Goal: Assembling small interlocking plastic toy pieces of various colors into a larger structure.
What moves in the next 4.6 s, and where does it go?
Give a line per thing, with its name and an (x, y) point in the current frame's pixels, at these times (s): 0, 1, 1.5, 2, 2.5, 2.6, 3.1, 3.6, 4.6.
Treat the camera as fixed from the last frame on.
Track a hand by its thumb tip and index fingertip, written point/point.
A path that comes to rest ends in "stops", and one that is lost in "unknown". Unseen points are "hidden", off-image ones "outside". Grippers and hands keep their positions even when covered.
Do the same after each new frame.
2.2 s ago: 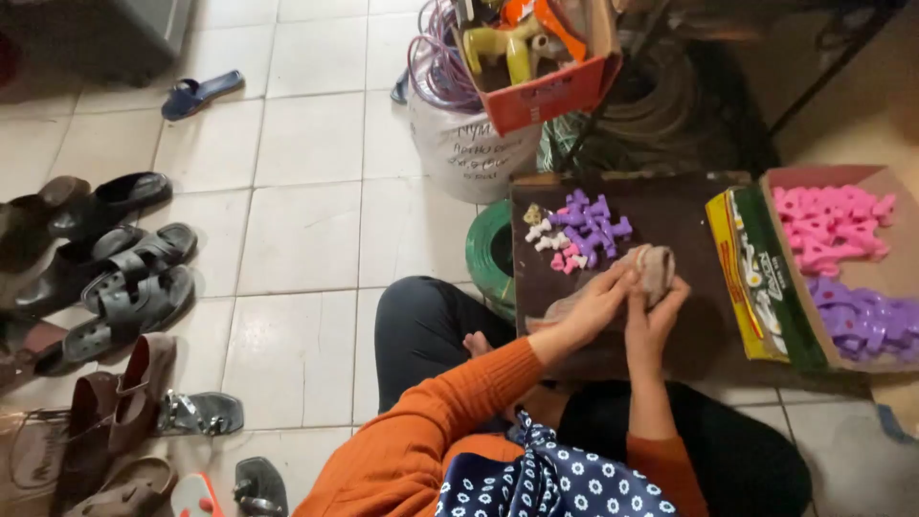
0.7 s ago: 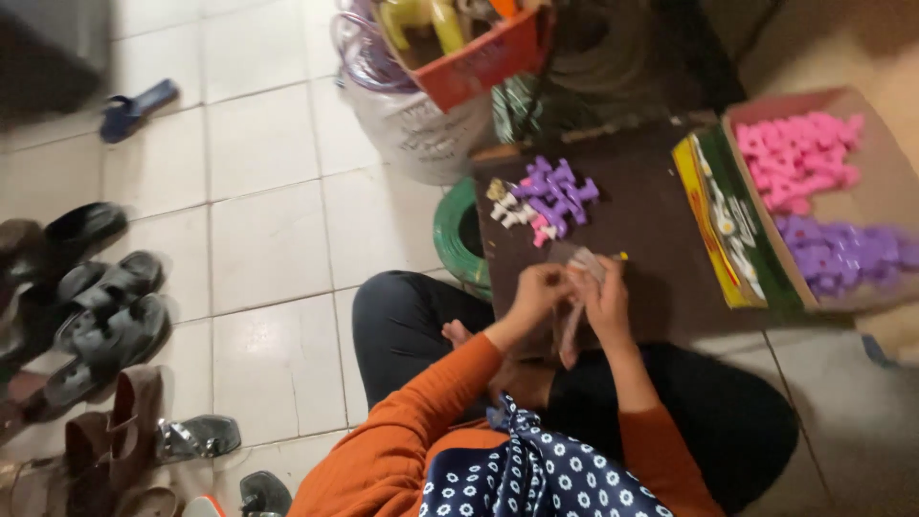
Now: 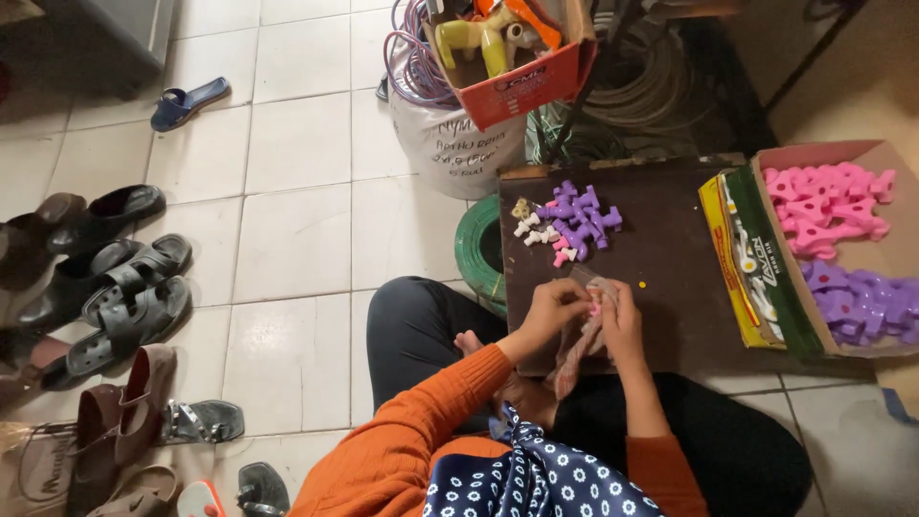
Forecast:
beige checked cloth: (579, 339) (584, 308) (585, 314) (597, 314) (596, 318) (599, 319) (612, 322) (609, 321) (579, 315)
small pink plastic piece: (593, 307) hidden hidden (592, 296) (593, 302) (590, 293) (595, 259) stops
left hand: (598, 309)/(592, 302) (597, 293)/(588, 278) (595, 297)/(587, 281) (595, 308)/(588, 289) (595, 307)/(595, 296) (587, 302)/(581, 285) (591, 270)/(593, 255) (567, 270)/(567, 247) (587, 279)/(585, 275)
right hand: (608, 296)/(606, 282) (595, 286)/(608, 268) (593, 290)/(608, 270) (599, 290)/(612, 273) (595, 291)/(609, 276) (609, 293)/(623, 278) (637, 297)/(649, 283) (630, 293)/(643, 279) (593, 283)/(605, 264)

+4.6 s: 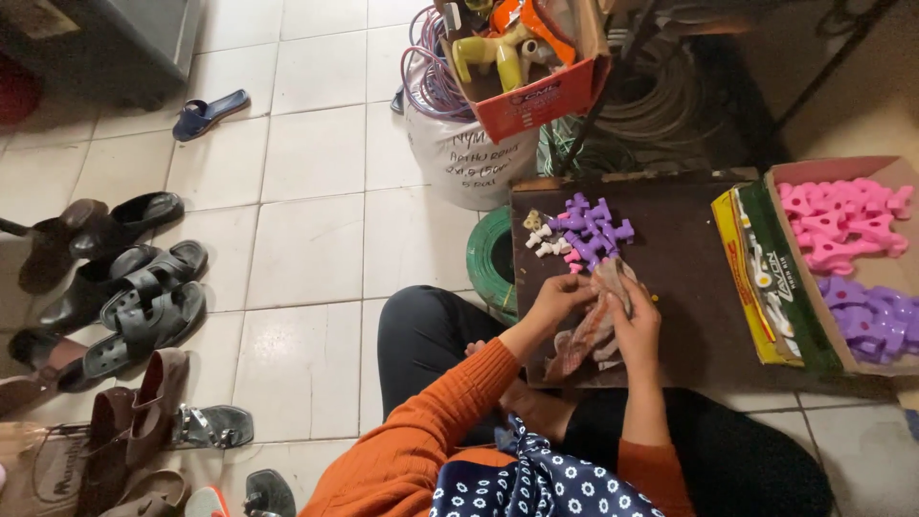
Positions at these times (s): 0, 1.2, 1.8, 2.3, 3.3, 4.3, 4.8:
beige checked cloth: (592, 325) (610, 331) (616, 328) (600, 321) (600, 342) (629, 327) (638, 329)
small white plastic piece: hidden (612, 303) (613, 299) (614, 299) (615, 301) (564, 249) (604, 259)
left hand: (600, 289)/(597, 285) (608, 309)/(609, 310) (616, 309)/(609, 304) (597, 283)/(592, 287) (616, 312)/(609, 303) (565, 256)/(560, 250) (583, 258)/(584, 244)
right hand: (606, 293)/(618, 275) (614, 291)/(621, 280) (623, 289)/(636, 284) (601, 296)/(610, 280) (623, 304)/(637, 290) (667, 299)/(702, 293) (673, 302)/(708, 299)

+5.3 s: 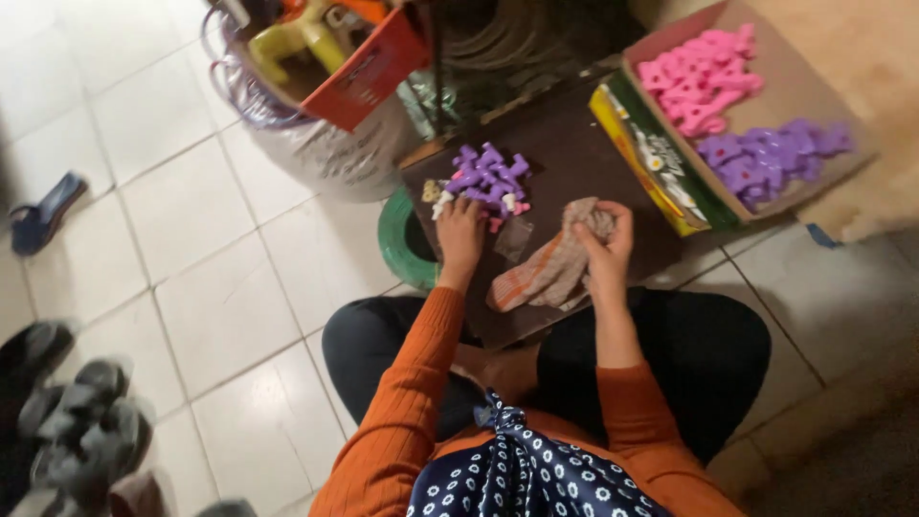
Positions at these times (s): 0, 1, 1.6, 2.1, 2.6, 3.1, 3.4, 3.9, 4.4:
beige checked cloth: (553, 263) (539, 275) (534, 291) (531, 291) (545, 276) (542, 276) (532, 277) (528, 282) (526, 292)
small white plastic piece: hidden hidden hidden (522, 260) (467, 204) stops
left hand: (486, 219)/(481, 207) (533, 258)/(529, 253) (533, 259)/(528, 254) (530, 261)/(523, 254) (486, 217)/(477, 214) (494, 226)/(472, 200) (510, 227)/(505, 228) (523, 252)/(519, 247) (520, 255)/(516, 247)
right hand: (575, 225)/(601, 207) (540, 234)/(537, 224) (534, 247)/(542, 230) (536, 255)/(544, 237) (570, 232)/(582, 218) (564, 234)/(577, 217) (543, 236)/(551, 217) (539, 240)/(540, 231) (533, 243)/(535, 233)

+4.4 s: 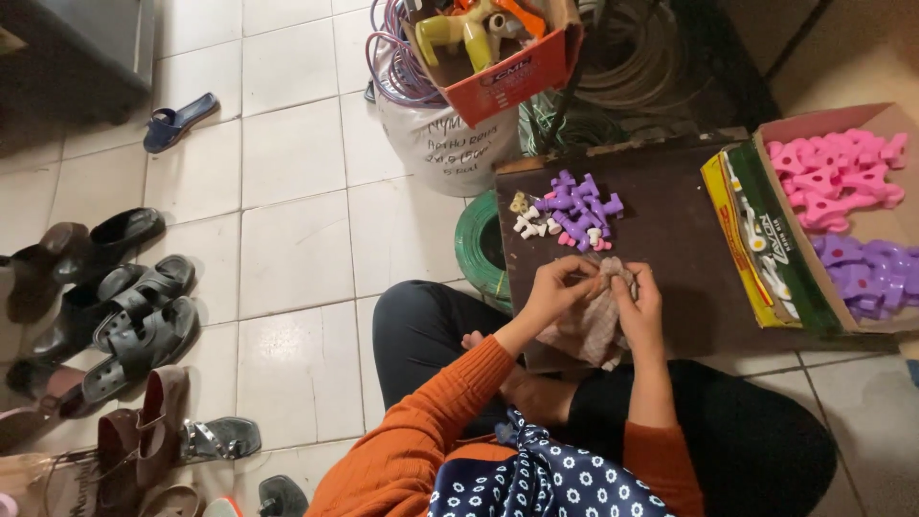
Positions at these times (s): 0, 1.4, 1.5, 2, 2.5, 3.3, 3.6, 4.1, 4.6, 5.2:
beige checked cloth: (592, 322) (581, 294) (586, 295) (595, 294) (594, 294) (588, 300) (583, 302) (593, 300) (602, 289) (603, 291)
small white plastic piece: hidden hidden hidden hidden hidden hidden hidden (594, 247) (580, 248) (567, 250)
left hand: (601, 284)/(600, 275) (582, 253)/(579, 235) (580, 264)/(576, 241) (579, 240)/(577, 222) (557, 222)/(552, 213) (597, 250)/(595, 240) (592, 258)/(590, 254) (594, 253)/(592, 247) (566, 248)/(563, 237) (534, 240)/(533, 226)
right hand: (614, 277)/(620, 269) (608, 240)/(610, 233) (620, 245)/(627, 238) (636, 248)/(643, 242) (637, 247)/(643, 238) (616, 243)/(614, 235) (604, 255)/(598, 239) (616, 250)/(625, 238) (645, 247)/(654, 236) (644, 248)/(653, 237)

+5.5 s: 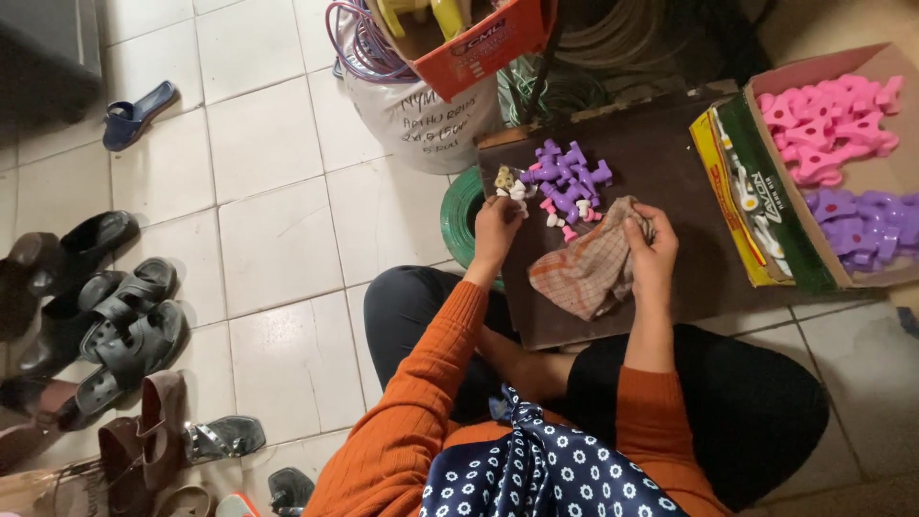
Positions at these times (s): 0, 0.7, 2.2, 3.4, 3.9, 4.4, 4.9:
beige checked cloth: (590, 266) (584, 268) (580, 279) (566, 291) (577, 287) stops
small white plastic piece: hidden hidden hidden hidden (578, 254) (565, 248) (552, 220)
small white plastic piece: (521, 210) (535, 223) stops
left hand: (524, 216)/(518, 208) (526, 213)/(524, 207) (492, 212)/(495, 207) (562, 244)/(563, 245) (585, 264)/(583, 244) (566, 256)/(561, 233) (554, 227)/(548, 210)
right hand: (625, 221)/(633, 208) (615, 223)/(622, 210) (517, 274)/(523, 252) (557, 256)/(550, 237) (586, 232)/(588, 227) (599, 232)/(599, 229) (612, 247)/(619, 243)

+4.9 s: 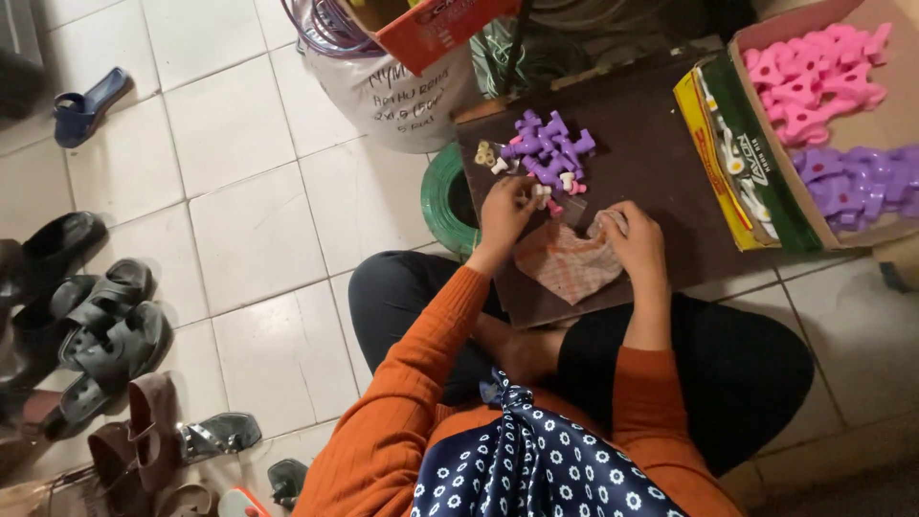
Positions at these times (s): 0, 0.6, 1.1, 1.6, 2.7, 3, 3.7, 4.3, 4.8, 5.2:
beige checked cloth: (570, 260) (567, 257) (564, 264) (579, 253) (562, 262) (555, 271) (561, 270) (549, 271) stops
small white plastic piece: (522, 199) (524, 197) (556, 209) (548, 180) hidden hidden hidden hidden hidden hidden
small white plastic piece: (498, 167) (498, 167) (498, 167) (498, 167) (552, 201) hidden hidden (527, 189) hidden hidden
left hand: (543, 201)/(535, 183) (524, 202)/(515, 196) (560, 221)/(557, 216) (543, 187)/(538, 180) (564, 206)/(554, 194) (556, 211)/(555, 220) (553, 239)/(554, 226) (529, 197)/(519, 180) (532, 182)/(530, 175) (460, 182)/(464, 184)
right hand: (603, 218)/(610, 213) (594, 219)/(599, 206) (566, 213)/(568, 198) (629, 199)/(627, 199) (580, 210)/(571, 194) (555, 226)/(559, 206) (567, 207)/(562, 222) (546, 260)/(554, 229) (568, 246)/(573, 225) (569, 241)/(570, 225)

